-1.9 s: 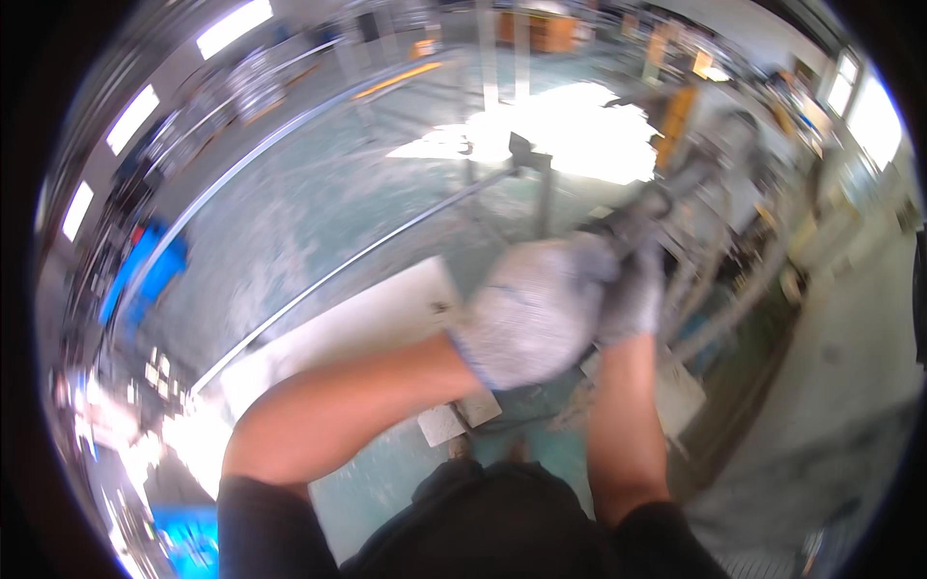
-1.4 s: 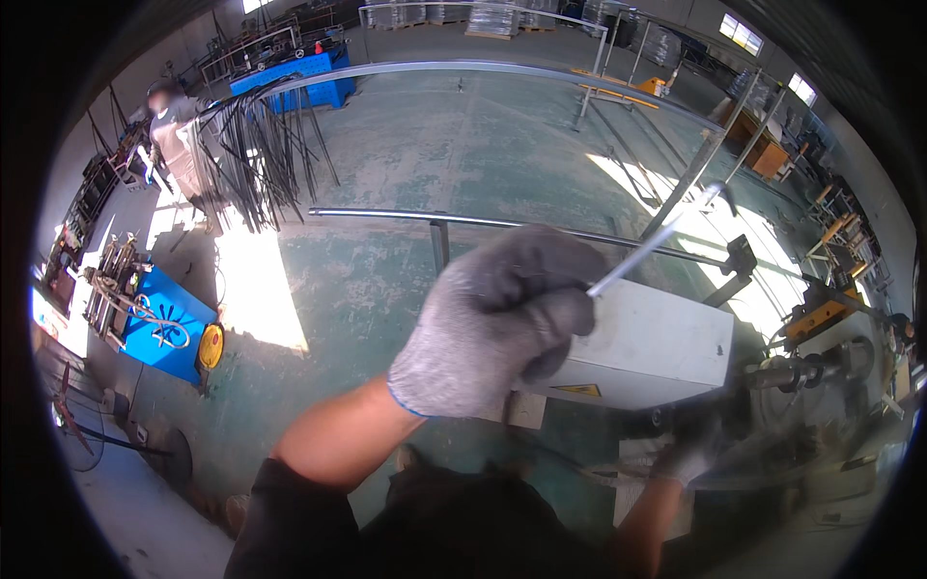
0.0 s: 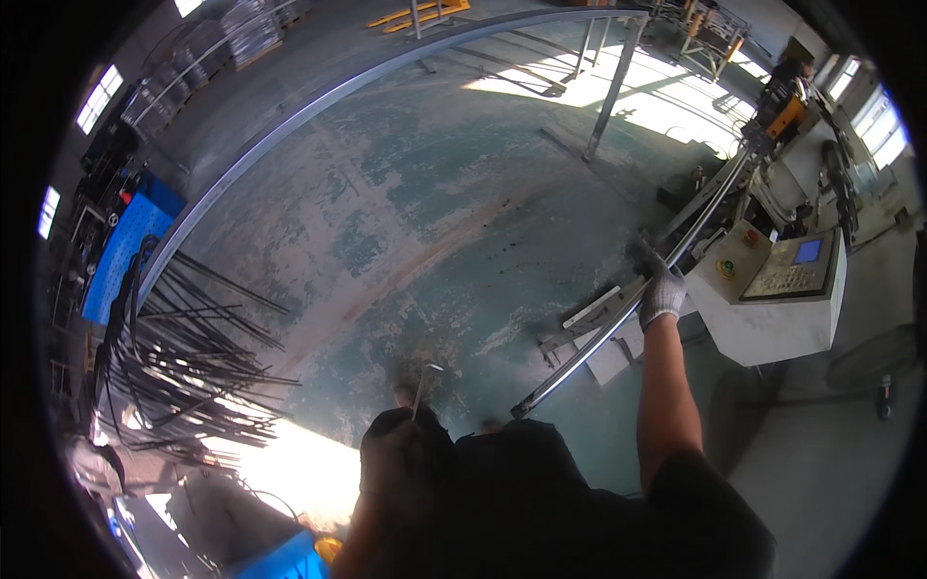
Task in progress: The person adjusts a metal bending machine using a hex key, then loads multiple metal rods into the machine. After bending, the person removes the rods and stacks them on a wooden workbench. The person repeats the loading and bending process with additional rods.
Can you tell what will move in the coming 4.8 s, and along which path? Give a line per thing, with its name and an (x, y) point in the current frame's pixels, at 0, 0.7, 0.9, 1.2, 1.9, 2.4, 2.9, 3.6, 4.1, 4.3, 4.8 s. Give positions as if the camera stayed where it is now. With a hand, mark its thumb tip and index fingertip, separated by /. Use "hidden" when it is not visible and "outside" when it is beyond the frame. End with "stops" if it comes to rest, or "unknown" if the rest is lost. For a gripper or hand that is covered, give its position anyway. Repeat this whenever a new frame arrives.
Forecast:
silver hex key: (420, 392) (495, 207) (535, 172) (594, 156) (701, 116) hidden hidden (742, 65) (764, 83) (769, 81) (783, 90)
left hand: (414, 429)/(415, 413) (472, 213)/(475, 213) (516, 173)/(519, 173) (585, 154)/(586, 157) (693, 113)/(693, 116) (714, 101)/(717, 102) (720, 78)/(718, 82) (727, 62)/(728, 64) (753, 69)/(753, 72) (762, 75)/(764, 77) (778, 88)/(779, 91)
right hand: (654, 252)/(650, 257) (656, 273)/(653, 280) (654, 275)/(652, 283) (675, 257)/(689, 271) (699, 122)/(703, 132) (725, 107)/(722, 111) (741, 84)/(741, 86) (741, 63)/(742, 64) (764, 81)/(764, 83) (769, 81)/(769, 82) (788, 92)/(787, 92)

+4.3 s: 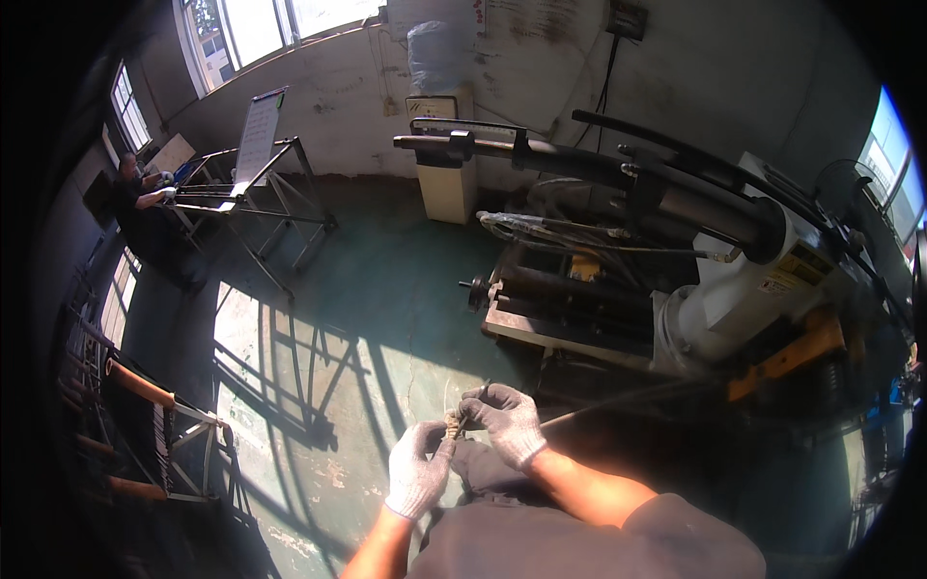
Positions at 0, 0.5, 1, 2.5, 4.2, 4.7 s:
silver hex key: (471, 407) (378, 299) (413, 232) hidden (463, 108) hidden
steel stop collar with guide strip: (461, 146) (461, 146) (461, 146) (467, 155) (458, 80) (464, 86)
left hand: (449, 445)/(441, 430) (369, 323)/(375, 319) (395, 238)/(400, 239) (464, 123)/(469, 151) (450, 98)/(472, 102) (458, 100)/(468, 94)
right hand: (467, 402)/(464, 400) (390, 271)/(388, 277) (440, 226)/(445, 222) (489, 231)/(493, 231) (461, 153)/(459, 149) (457, 147)/(460, 142)

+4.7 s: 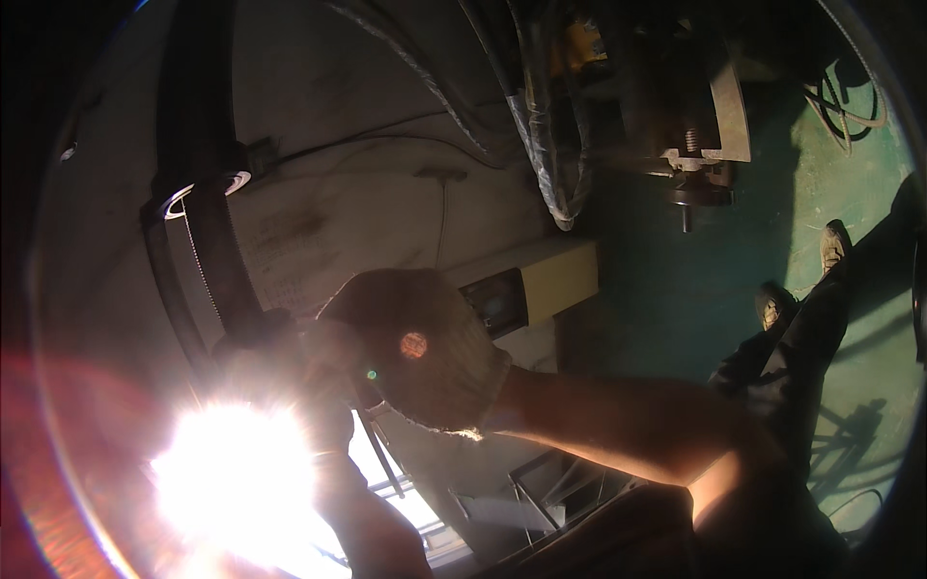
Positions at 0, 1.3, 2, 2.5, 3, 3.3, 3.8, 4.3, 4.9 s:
silver hex key: hidden hidden (410, 357) (421, 220) (444, 144) (440, 153) (448, 160) (451, 218) (482, 223)
steel stop collar with guide strip: (258, 350) (448, 273) (458, 265) (465, 297) (459, 243) (395, 284) (326, 336) (364, 319) (463, 299)
left hand: (281, 356)/(270, 339) (376, 390)/(387, 380) (359, 341)/(368, 334) (340, 161)/(352, 154) (324, 59)/(345, 55) (323, 58)/(339, 60) (334, 48)/(347, 44) (304, 51)/(346, 23) (398, 271)/(436, 245)
right hand: (319, 352)/(319, 343) (437, 335)/(410, 297) (451, 306)/(460, 293) (429, 251)/(449, 246) (370, 149)/(408, 142) (272, 158)/(322, 149) (236, 227)/(271, 211) (290, 212)/(310, 190) (419, 159)/(420, 166)

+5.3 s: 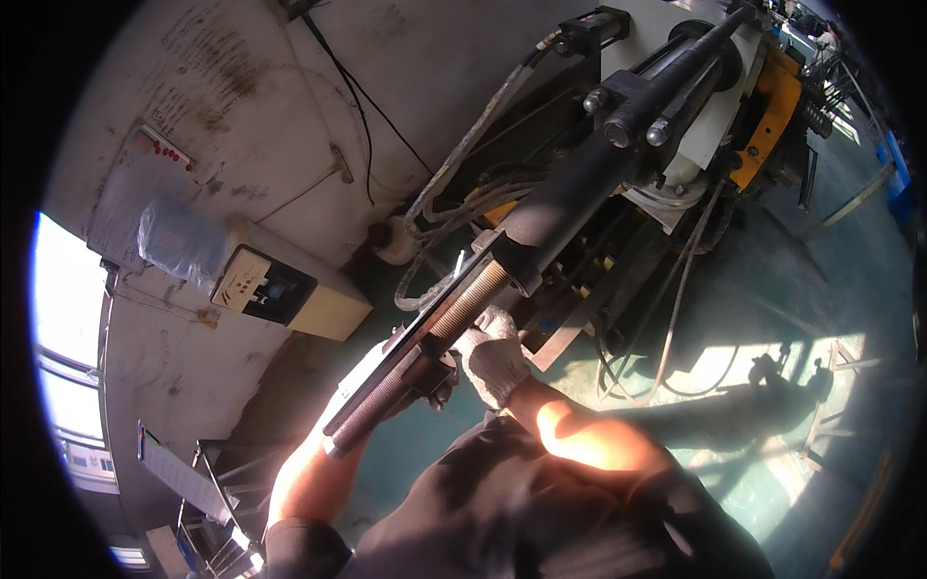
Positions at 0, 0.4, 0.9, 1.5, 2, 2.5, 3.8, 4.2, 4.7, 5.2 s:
silver hex key: (455, 278) (256, 340) stops
left hand: (413, 343)/(445, 346) (299, 381)/(306, 382) (306, 377)/(307, 369) stops
right hand: (447, 326)/(442, 318) (450, 380)/(440, 333) (424, 392)/(415, 319) (416, 384)/(409, 343) (407, 392)/(400, 351) (407, 392)/(406, 320) (399, 396)/(398, 371) (409, 392)/(405, 358) (425, 403)/(421, 348) (419, 399)/(414, 346)

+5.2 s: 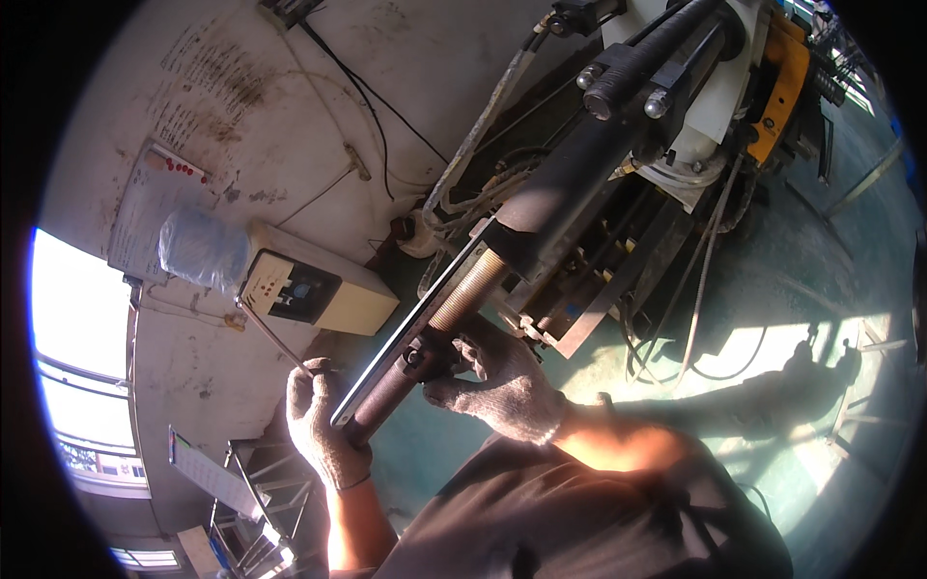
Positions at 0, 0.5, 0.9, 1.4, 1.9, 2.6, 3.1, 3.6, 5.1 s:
silver hex key: (274, 337) (274, 336) (276, 336) (277, 337) (435, 433) (442, 369) (297, 253) (388, 208) (328, 336)
steel stop collar with guide strip: (426, 358) (427, 353) (428, 353) (427, 351) (431, 344) (431, 344) (431, 341) (451, 344) hidden
left hand: (320, 368)/(327, 368) (321, 368)/(330, 371) (320, 369)/(330, 368) (321, 375)/(327, 370) (423, 454)/(428, 449) (431, 385)/(433, 371) (342, 301)/(352, 300) (395, 306)/(405, 305) (326, 383)/(376, 363)
right hand: (429, 392)/(423, 339) (427, 389)/(423, 340) (432, 384)/(426, 340) (433, 404)/(434, 351) (442, 391)/(440, 394) (480, 356)/(476, 343) (502, 361)/(475, 299) (492, 319)/(468, 303) (470, 320)/(466, 289)

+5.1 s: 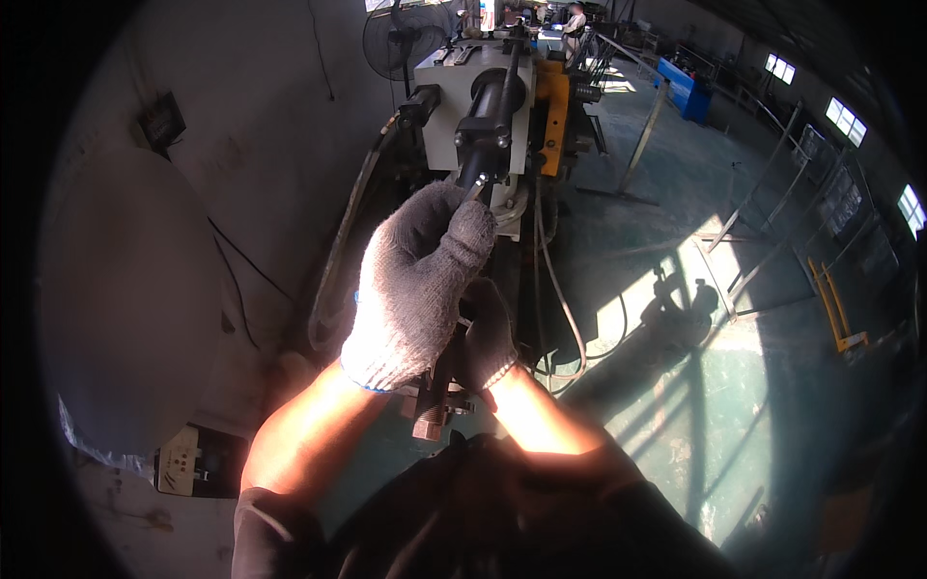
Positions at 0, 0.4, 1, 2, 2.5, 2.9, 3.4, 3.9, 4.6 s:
silver hex key: (471, 200) (446, 269) (413, 369) (431, 352) (407, 379) (422, 382) (416, 371) (428, 388) (384, 201)
left hand: (491, 209)/(490, 222) (467, 359)/(442, 359) (430, 359)/(436, 319) (446, 357)/(458, 313) (422, 342)/(441, 309) (416, 345)/(434, 316) (412, 338)/(433, 313) (419, 350)/(437, 322) (408, 255)/(410, 255)
right hand: (461, 288)/(441, 281) (442, 294)/(426, 292) (451, 288)/(434, 295) (426, 306)/(419, 311) (463, 290)/(442, 290) (461, 289)/(437, 294) (467, 286)/(441, 291) (469, 283)/(441, 288) (474, 278)/(432, 294)

